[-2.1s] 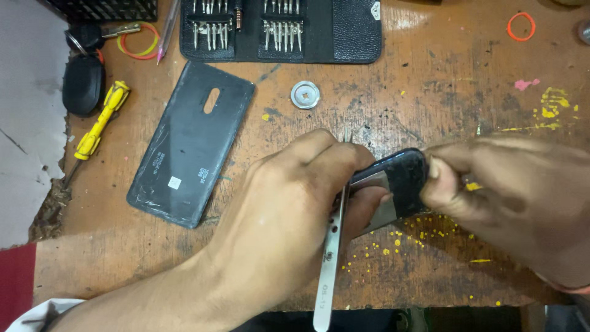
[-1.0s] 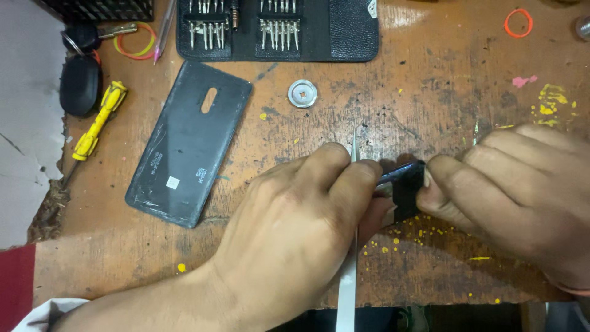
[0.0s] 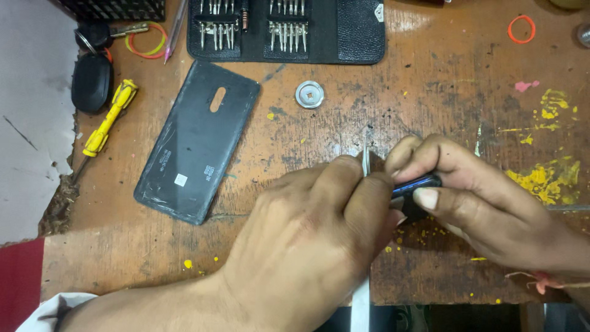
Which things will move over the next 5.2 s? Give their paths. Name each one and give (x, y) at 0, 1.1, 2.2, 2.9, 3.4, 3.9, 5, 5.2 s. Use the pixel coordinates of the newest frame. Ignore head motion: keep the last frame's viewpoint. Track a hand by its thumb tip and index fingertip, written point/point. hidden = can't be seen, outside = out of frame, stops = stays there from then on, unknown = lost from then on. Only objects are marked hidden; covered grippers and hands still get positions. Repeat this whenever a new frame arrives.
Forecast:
black smartphone with exposed back: (402, 197) (375, 173) (373, 167) (381, 178) (380, 177) (379, 178) (373, 178) (371, 176)
metal tweezers: (363, 258) (292, 177) (374, 242) (372, 251) (365, 244) (356, 245) (375, 253) (384, 248)
left hand: (392, 219)/(367, 206) (373, 144)/(358, 134) (419, 220)/(408, 202) (423, 232)/(397, 228) (421, 231)/(396, 229) (419, 232)/(393, 233) (430, 240)/(404, 232) (434, 238)/(410, 234)
right hand: (426, 196)/(401, 189) (456, 174)/(407, 152) (402, 233)/(381, 174) (389, 250)/(372, 198) (394, 256)/(374, 195) (394, 251)/(376, 208) (388, 256)/(373, 209) (383, 236)/(380, 217)

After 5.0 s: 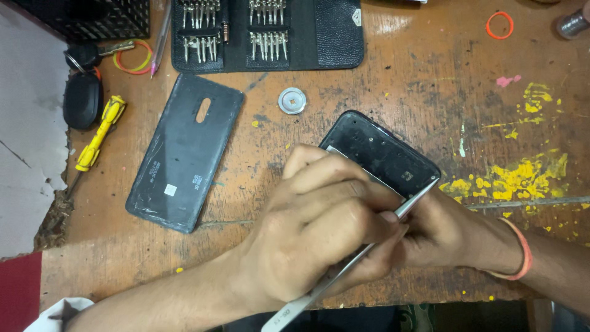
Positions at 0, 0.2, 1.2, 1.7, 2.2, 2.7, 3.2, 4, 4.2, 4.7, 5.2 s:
metal tweezers: (352, 260) (361, 254) (357, 256) (341, 255) (343, 252) (347, 256) (347, 260) (343, 253) (344, 253) (346, 256) (344, 261)
left hand: (407, 244)/(379, 238) (410, 242)/(384, 240) (402, 238)/(379, 232) (395, 240)/(369, 237) (403, 235)/(373, 229) (400, 235)/(377, 230) (400, 245)/(379, 240) (395, 233)/(371, 225) (398, 229)/(374, 222) (395, 234)/(375, 231) (394, 245)/(371, 241)
right hand: (377, 258)/(361, 211) (372, 237)/(369, 218) (376, 253)/(358, 207) (378, 258)/(352, 199) (378, 252)/(357, 198) (378, 251)/(361, 201) (380, 242)/(364, 205) (379, 243)/(359, 188) (377, 243)/(361, 198) (378, 242)/(368, 194) (378, 250)/(361, 200)

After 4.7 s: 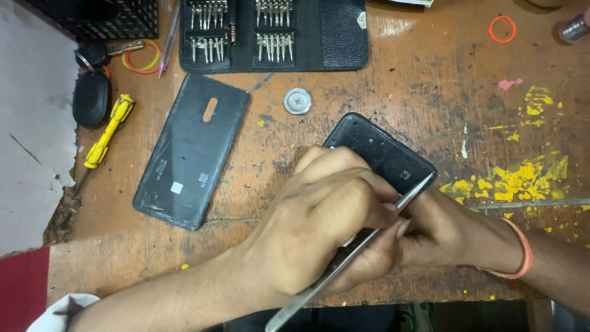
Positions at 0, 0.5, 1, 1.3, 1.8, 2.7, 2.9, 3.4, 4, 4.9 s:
black smartphone with exposed back: (358, 182) (359, 182) (365, 178) (397, 151) (380, 168) (360, 161) stops
metal tweezers: (351, 255) (349, 260) (189, 217) (299, 192) (288, 177) (216, 165) (272, 231) (278, 198) (275, 192) (286, 204)
left hand: (399, 234)/(380, 230) (399, 245)/(376, 240) (283, 202)/(267, 187) (312, 165)/(309, 116) (355, 150)/(339, 111) (278, 88)/(255, 24) (311, 174)/(308, 164) (320, 156)/(293, 158) (318, 151)/(296, 158) (331, 159)/(313, 167)
right hand: (380, 243)/(370, 195) (380, 250)/(363, 201) (391, 191)/(372, 168) (460, 85)/(420, 100) (426, 128)/(393, 117) (400, 219)/(368, 170) (395, 221)/(362, 172) (397, 221)/(360, 169) (399, 221)/(365, 171) (396, 219)/(361, 164)

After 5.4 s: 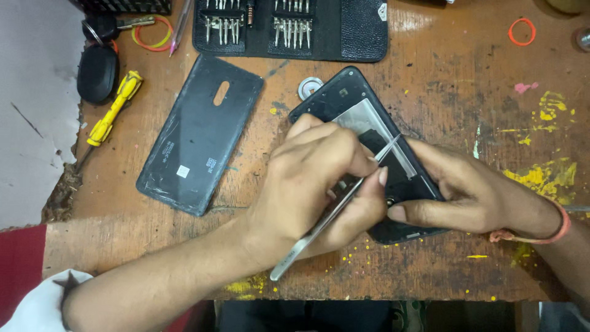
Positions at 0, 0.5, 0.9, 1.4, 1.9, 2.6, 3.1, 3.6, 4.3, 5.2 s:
black smartphone with exposed back: (371, 155) (366, 156) (372, 153) (369, 152) (368, 148) (375, 142) (374, 144) (371, 149) stops
metal tweezers: (337, 208) (351, 233) (328, 202) (354, 244) (343, 280) (368, 281) (365, 279) (360, 277) (356, 265) (365, 264)
left hand: (375, 185)/(360, 189) (386, 206)/(368, 210) (376, 192)/(348, 197) (399, 216)/(364, 211) (383, 255)/(358, 256) (382, 285)/(345, 268) (387, 266)/(353, 266) (416, 275)/(363, 260) (397, 257)/(376, 247) (413, 272)/(384, 253)
right hand: (401, 213)/(373, 174) (403, 214)/(374, 168) (415, 189)/(375, 163) (452, 173)/(372, 154) (413, 161)/(371, 138) (425, 148)/(392, 128) (427, 149)/(388, 127) (420, 156)/(383, 132) (410, 158)/(376, 130) (407, 161)/(375, 136)

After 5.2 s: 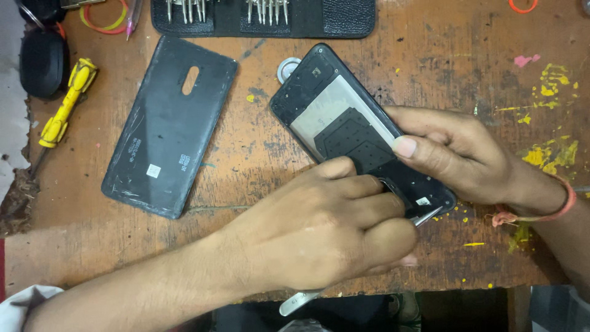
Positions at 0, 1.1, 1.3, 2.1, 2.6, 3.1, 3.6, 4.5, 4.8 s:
black smartphone with exposed back: (362, 136) (359, 135) (360, 135) (430, 54) (416, 74) (410, 79) (413, 76) (407, 79) (399, 82)
metal tweezers: (361, 260) (357, 257) (358, 257) (286, 170) (305, 202) (305, 204) (307, 204) (308, 207) (310, 208)
left hand: (413, 268)/(381, 248) (406, 266)/(379, 250) (399, 262)/(375, 247) (344, 141)/(317, 153) (363, 176)/(343, 166) (362, 178)/(340, 164) (362, 178)/(340, 165) (362, 179)/(340, 168) (366, 180)/(343, 170)
right hand: (404, 146)/(369, 119) (401, 146)/(366, 117) (403, 147)/(367, 118) (488, 68)/(442, 51) (476, 91)/(434, 55) (473, 94)/(432, 57) (476, 94)/(433, 58) (472, 99)/(429, 56) (459, 99)/(410, 58)

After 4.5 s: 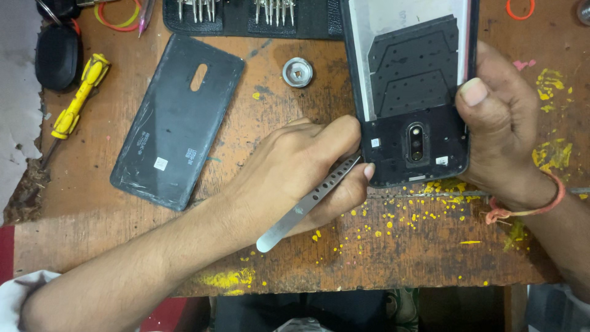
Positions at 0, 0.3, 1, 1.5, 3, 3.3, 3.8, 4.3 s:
black smartphone with exposed back: (411, 76) (403, 78) (351, 157) (348, 176) stops
metal tweezers: (313, 199) (316, 200) (358, 269) (373, 250) (369, 250) stops
left hand: (367, 172)/(345, 162) (371, 174)/(349, 163) (385, 260)/(391, 247) (411, 226)/(395, 221) (410, 226)/(385, 225) stops
right hand: (474, 93)/(432, 55) (461, 95)/(414, 58) (397, 156)/(370, 124) (385, 166)/(367, 137) (383, 164)/(365, 141) (383, 163)/(363, 139) (384, 164)/(365, 142) (384, 164)/(366, 142)

